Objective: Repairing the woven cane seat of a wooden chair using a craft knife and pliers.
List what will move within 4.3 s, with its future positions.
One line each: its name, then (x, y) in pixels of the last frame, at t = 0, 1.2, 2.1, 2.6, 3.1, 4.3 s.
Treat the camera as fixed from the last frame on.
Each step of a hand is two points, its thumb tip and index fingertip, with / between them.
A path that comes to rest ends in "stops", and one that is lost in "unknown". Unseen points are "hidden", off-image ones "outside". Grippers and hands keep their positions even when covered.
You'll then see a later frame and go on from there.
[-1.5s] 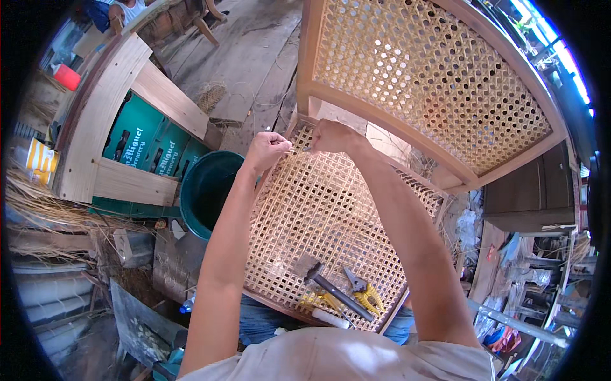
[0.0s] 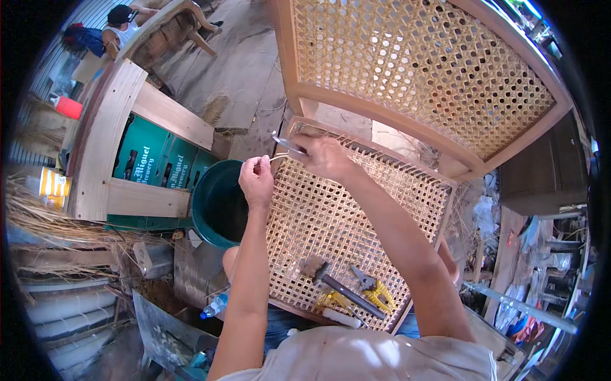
craft knife with pale handle: (294, 148) (340, 127) (344, 134) (356, 123) (295, 147) (315, 219)
thin cane strip: (279, 157) (291, 152) (284, 156) (294, 152) (282, 155) (287, 151)
left hand: (266, 157)/(263, 162) (277, 150)/(278, 154) (274, 156)/(271, 165) (282, 152)/(280, 158) (270, 150)/(271, 157) (270, 159)/(272, 168)
right hand: (291, 154)/(293, 144) (334, 130)/(336, 125) (345, 135)/(337, 127) (351, 125)/(345, 115) (292, 152)/(286, 141) (330, 279)/(328, 270)

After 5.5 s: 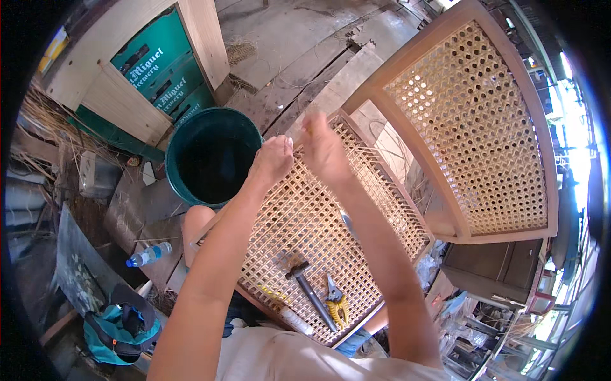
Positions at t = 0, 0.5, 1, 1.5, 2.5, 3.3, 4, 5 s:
thin cane strip: (298, 141) (305, 140) (309, 141) hidden hidden hidden (330, 143) (351, 124)
left hand: (287, 140)/(285, 147) (292, 143)/(301, 129) (293, 148)/(307, 136) (290, 140)/(295, 129) (291, 140)/(293, 133) (299, 136)/(294, 131) (306, 137)/(292, 142) (323, 128)/(314, 111)
right hand: (303, 131)/(306, 120) (313, 144)/(312, 134) (316, 141)/(312, 134) (322, 149)/(316, 137) (313, 140)/(317, 138) (319, 187)/(317, 169) (371, 135)/(370, 139) (387, 143)/(382, 147)

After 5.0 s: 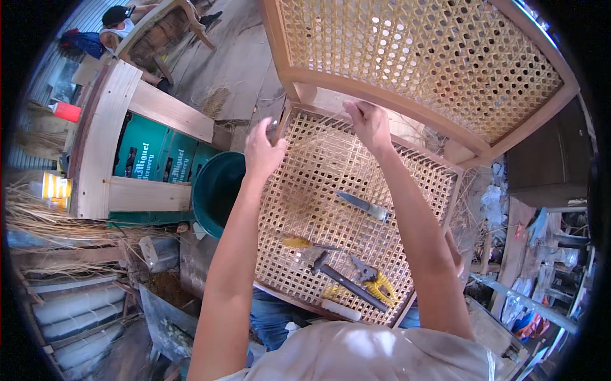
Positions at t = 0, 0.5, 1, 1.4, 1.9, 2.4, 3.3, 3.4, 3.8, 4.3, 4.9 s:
craft knife with pale handle: (364, 206) (355, 200) (312, 132) (310, 132) (311, 131) (310, 119) (338, 104) (339, 103) (340, 114) (318, 126) (315, 126)
thin cane strip: (305, 109) (306, 94) (294, 111) (297, 129) (296, 133) (303, 137) (311, 135) (311, 134) (333, 122) (307, 124) (304, 126)
left hand: (282, 129)/(268, 120) (300, 106)/(306, 105) (280, 114)/(284, 119) (287, 124)/(283, 127) (286, 127)/(281, 131) (295, 130)/(290, 129) (297, 138)/(297, 136) (299, 140)/(299, 137) (331, 119)/(332, 120) (299, 122)/(295, 123) (298, 123)/(294, 125)
right hand: (345, 104)/(350, 109) (365, 211)/(364, 198) (330, 134)/(327, 124) (324, 134)/(320, 131) (321, 125)/(324, 121) (317, 135)/(322, 127) (345, 110)/(344, 106) (348, 108)/(348, 102) (344, 121)/(346, 112) (325, 124)/(327, 120) (325, 128)/(328, 119)

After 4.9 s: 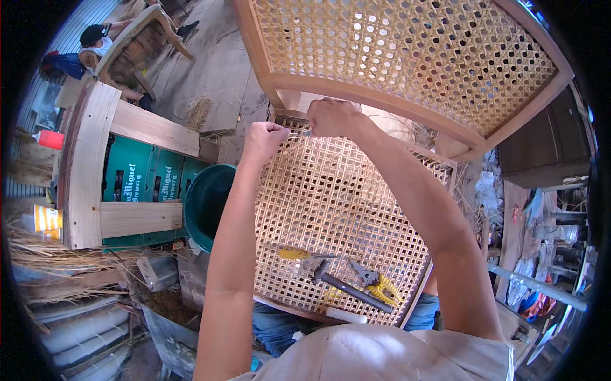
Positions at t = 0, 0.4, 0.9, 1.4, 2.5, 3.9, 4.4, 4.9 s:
craft knife with pale handle: (305, 133) (307, 134) (307, 134) (304, 127) (334, 113) (323, 130) stops
thin cane strip: (294, 133) (295, 134) (296, 132) (301, 143) (317, 136) (307, 129) (312, 128) (318, 129)
left hand: (287, 131)/(284, 134) (288, 131)/(283, 132) (288, 128)/(283, 129) (290, 134)/(290, 133) (301, 137)/(301, 133) (299, 125)/(296, 130) (303, 126)/(298, 132) (310, 124)/(303, 127)
right hand: (315, 134)/(318, 124) (316, 137)/(316, 123) (316, 136)/(319, 126) (315, 138)/(317, 130) (347, 122)/(347, 115) (334, 133)/(332, 134) (339, 129)/(339, 128) (337, 126)/(337, 126)

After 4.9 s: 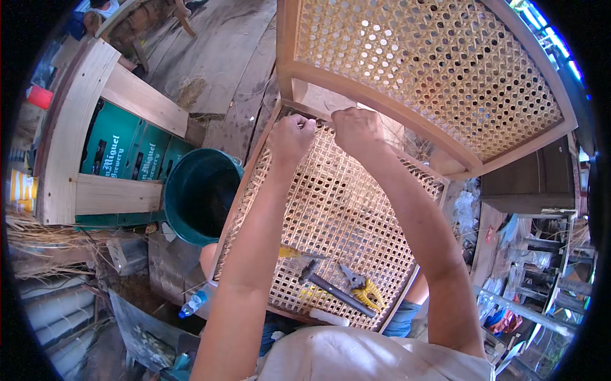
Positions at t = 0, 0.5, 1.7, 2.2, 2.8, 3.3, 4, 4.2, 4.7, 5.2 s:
craft knife with pale handle: (327, 125) (328, 124) (326, 128) (340, 157) (356, 195) (371, 224) stops
yellow-handled pliers: (362, 287) (362, 287) (362, 287) (362, 287) (362, 287) (356, 288) (365, 272) (362, 236) (357, 145) (353, 141)
thin cane strip: (319, 127) (320, 125) (318, 129) (316, 129) (326, 117) hidden hidden hidden hidden hidden
left hand: (313, 120)/(303, 122) (312, 121)/(305, 123) (311, 121)/(304, 120) (305, 127)/(301, 122) (301, 139)/(308, 130) (286, 171)/(292, 158) (288, 166)/(286, 145) stops
right hand: (341, 127)/(341, 127) (343, 125)/(341, 124) (333, 133)/(337, 127) (338, 116)/(345, 129) (353, 199)/(361, 193) (347, 297)/(349, 273) (368, 276)/(360, 268) (359, 230)/(342, 220) (354, 141)/(355, 134) (349, 140)/(348, 135)

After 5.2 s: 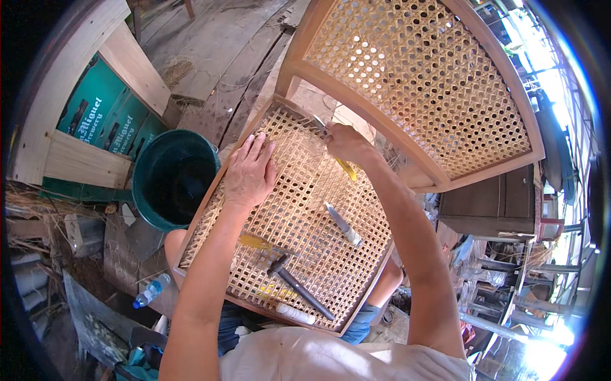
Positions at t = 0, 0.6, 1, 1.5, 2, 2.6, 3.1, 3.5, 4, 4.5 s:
yellow-handled pliers: (333, 146) (338, 149) (335, 143) (334, 240) (315, 256) (346, 241) (353, 229) (365, 222) stops
right hand: (330, 144)/(329, 139) (326, 141)/(327, 140) (323, 138)/(322, 140) (333, 252)/(344, 229) (317, 270)/(330, 250) (341, 255)/(349, 237) (345, 242)/(351, 223) (353, 224)/(358, 204) (352, 227)/(354, 213) (354, 220)/(356, 205)

